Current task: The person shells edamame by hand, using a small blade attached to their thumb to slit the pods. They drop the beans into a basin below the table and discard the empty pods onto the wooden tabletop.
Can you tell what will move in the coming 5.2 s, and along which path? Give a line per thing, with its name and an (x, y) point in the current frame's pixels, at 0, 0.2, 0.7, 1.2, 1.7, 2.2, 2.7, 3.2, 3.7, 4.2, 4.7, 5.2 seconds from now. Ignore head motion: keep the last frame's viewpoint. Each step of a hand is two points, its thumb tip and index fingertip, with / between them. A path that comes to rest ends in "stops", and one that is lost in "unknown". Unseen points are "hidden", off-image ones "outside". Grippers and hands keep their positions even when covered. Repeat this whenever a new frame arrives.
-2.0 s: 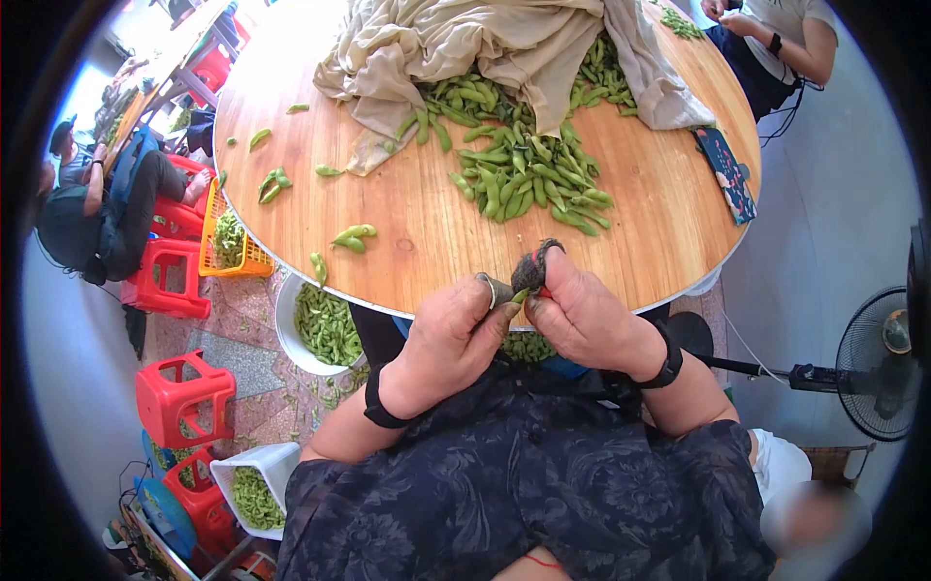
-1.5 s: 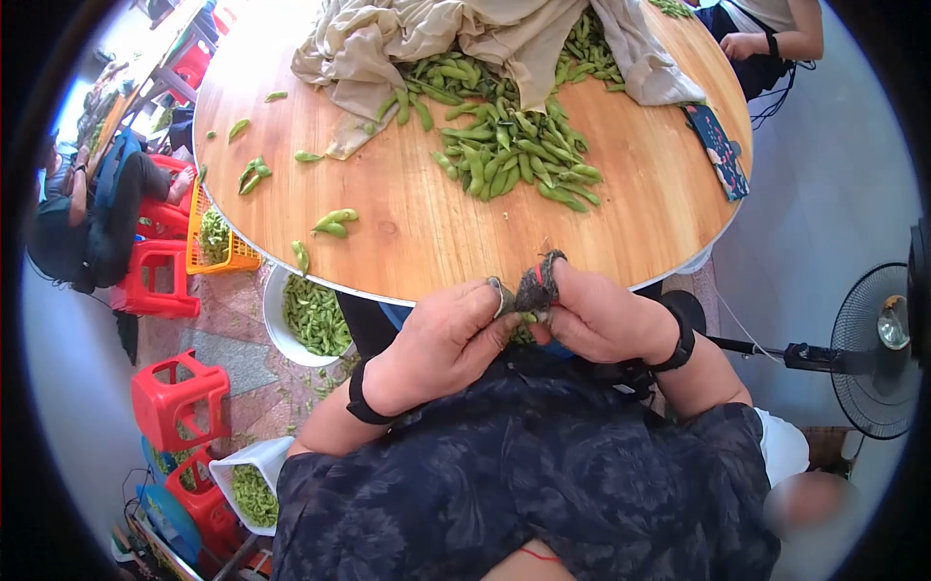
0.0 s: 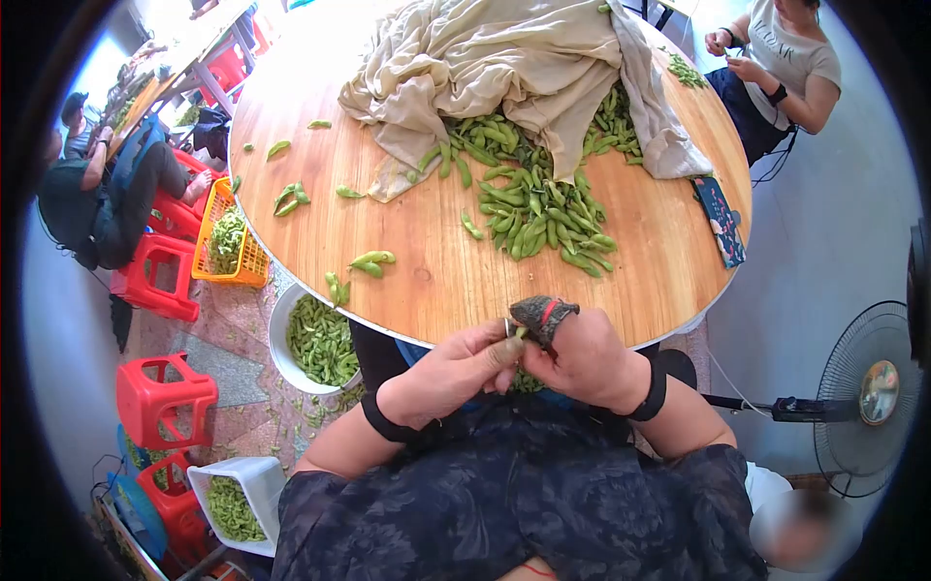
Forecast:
small red-handled knife: (551, 349) (562, 358) (580, 373) (582, 387) (589, 396) (588, 409) hidden hidden hidden hidden hidden (567, 349)
green edamame pod: (519, 333) (523, 339) (537, 330) (540, 348) (547, 353) (542, 359) (535, 387) (547, 392) (449, 330) hidden hidden hidden
green edamame pod: hidden hidden hidden hidden hidden hidden hidden hidden hidden (547, 269) (544, 329) (546, 343)
left hand: (506, 326)/(528, 352) (518, 335)/(539, 346) (528, 345)/(537, 336) (533, 367)/(514, 372) (542, 380)/(528, 383) (531, 362)/(524, 389) (519, 400)/(509, 395) (532, 387)/(534, 383) (443, 351)/(448, 321) (401, 341)/(396, 306) (537, 340)/(541, 340) (536, 357)/(535, 348)
right hand: (530, 345)/(520, 320) (545, 354)/(528, 329) (559, 345)/(546, 328) (557, 354)/(544, 348) (555, 357)/(544, 359) (552, 368)/(549, 364) (550, 382)/(560, 368) (565, 400)/(579, 389) (554, 264)/(567, 246) (573, 285)/(575, 256) (574, 342)/(563, 322) (558, 358)/(560, 340)

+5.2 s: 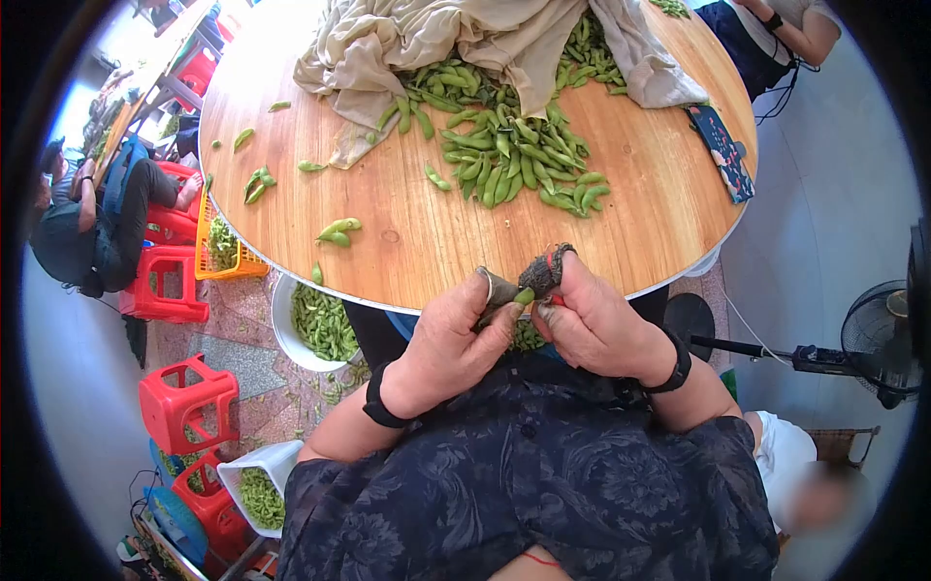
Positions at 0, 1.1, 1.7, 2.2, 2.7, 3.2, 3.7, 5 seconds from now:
small red-handled knife: (550, 302) hidden (558, 323) (578, 340) (599, 359) (604, 336) (508, 264) (571, 327)
green edamame pod: (524, 298) (531, 329) (532, 319) (550, 310) (554, 325) (564, 295) (444, 300) hidden
left hand: (514, 314)/(511, 304) (540, 346)/(501, 334) (524, 324)/(514, 342) (525, 333)/(529, 346) (540, 342)/(546, 358) (531, 345)/(543, 335) (436, 317)/(455, 299) (498, 306)/(509, 322)
right hand: (540, 313)/(541, 293) (541, 334)/(555, 318) (544, 323)/(551, 314) (566, 305)/(561, 305) (561, 317)/(553, 327) (582, 287)/(581, 287) (480, 270)/(486, 250) (524, 302)/(520, 301)

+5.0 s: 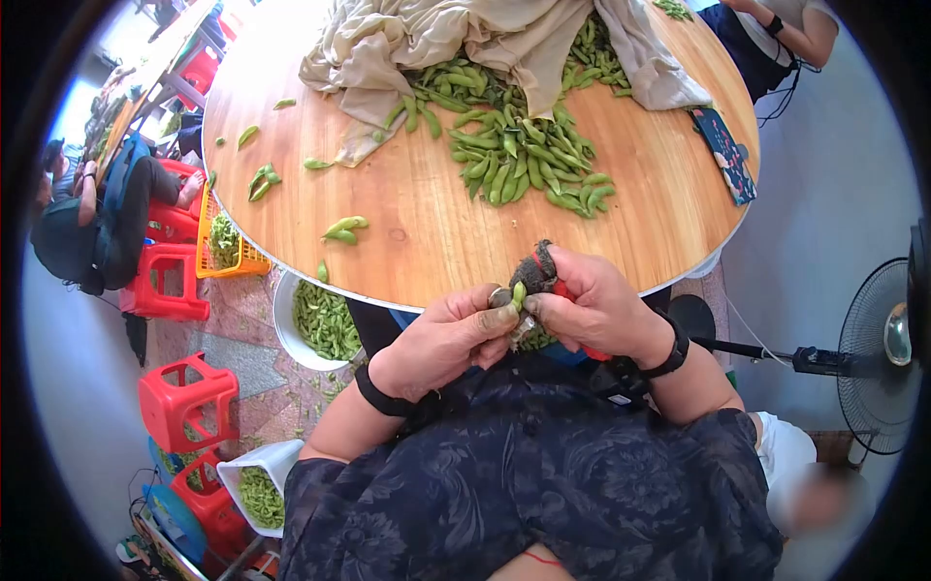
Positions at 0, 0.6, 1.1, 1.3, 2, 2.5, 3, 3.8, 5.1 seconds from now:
small red-handled knife: (579, 325) (577, 349) (555, 342) (559, 336) (574, 312) (586, 291) (584, 327) (572, 355) (543, 343)
green edamame pod: (518, 296) (521, 305) (525, 348) (506, 355) hidden hidden hidden hidden hidden
green edamame pod: hidden hidden hidden hidden hidden (514, 262) (539, 287) (535, 298) (517, 348)
left hand: (507, 305)/(517, 320) (514, 313)/(505, 333) (521, 339)/(509, 362) (506, 351)/(488, 368) (403, 323)/(401, 324) (509, 270)/(532, 276) (527, 306)/(514, 316) (533, 325)/(504, 328) (516, 349)/(494, 372)
right hand: (533, 301)/(529, 299) (538, 307)/(534, 311) (532, 352)/(549, 334) (534, 344)/(547, 332) (623, 187)/(627, 166) (563, 292)/(565, 262) (561, 297)/(549, 294) (543, 298)/(533, 307) (530, 352)/(540, 333)

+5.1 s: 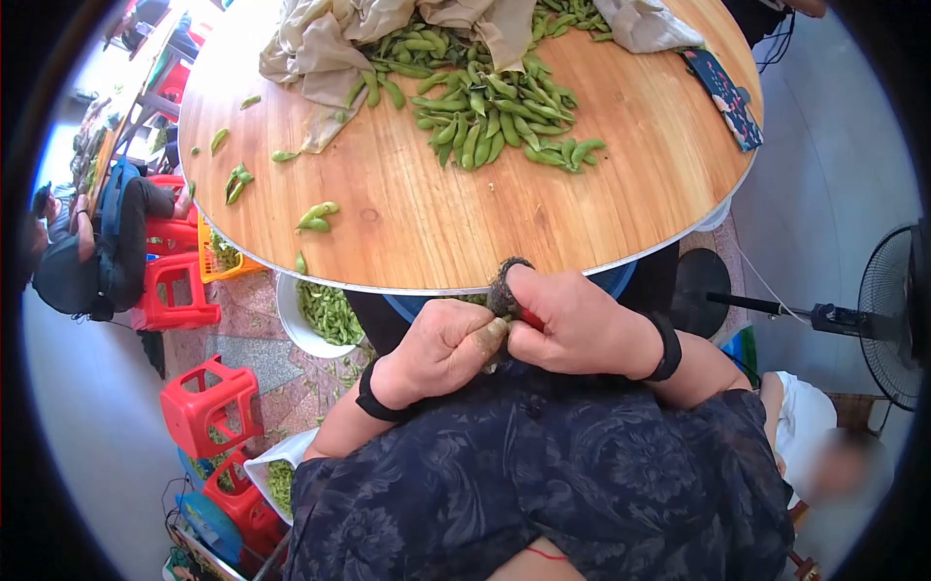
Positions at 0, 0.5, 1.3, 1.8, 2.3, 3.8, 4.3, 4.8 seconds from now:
small red-handled knife: (529, 318) hidden hidden (589, 296) (589, 306) (549, 302) (569, 289) (573, 291)
green edamame pod: (585, 150) (585, 150) (549, 216) (524, 259) (525, 267) (501, 302) (513, 301) (528, 311)
left hand: (500, 326)/(480, 352) (338, 329)/(323, 334) (522, 272)/(545, 293) (520, 277)/(523, 273) (519, 284)/(509, 282) (511, 302)/(487, 321) (516, 311)/(517, 326) (513, 322)/(538, 305)
right hand: (516, 328)/(526, 307) (591, 240)/(595, 223) (576, 294)/(550, 272) (560, 258)/(547, 252) (562, 268)/(547, 265) (529, 309)/(544, 289) (543, 297)/(556, 281) (555, 311)/(563, 295)

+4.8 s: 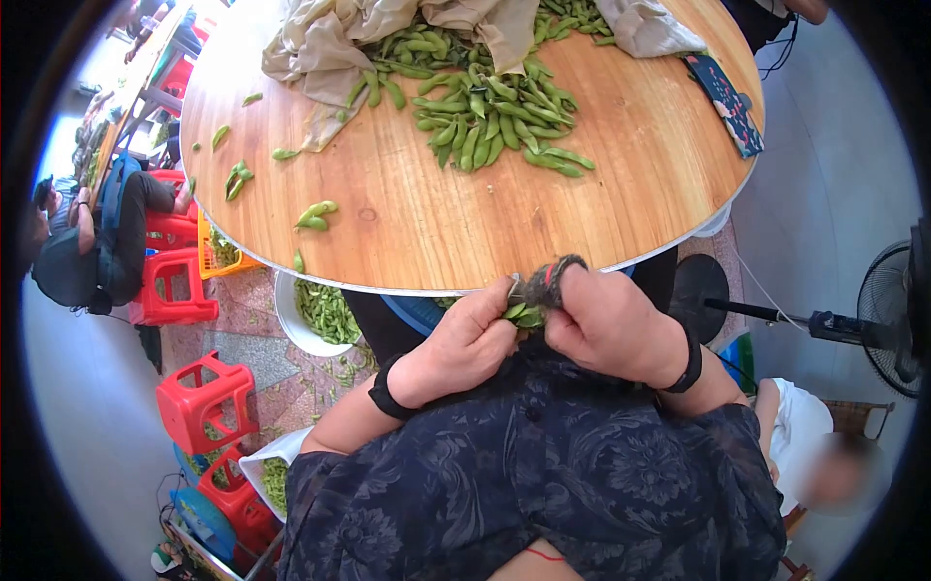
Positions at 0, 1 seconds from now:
left hand: (508, 324)/(534, 308) (521, 318)/(517, 321)

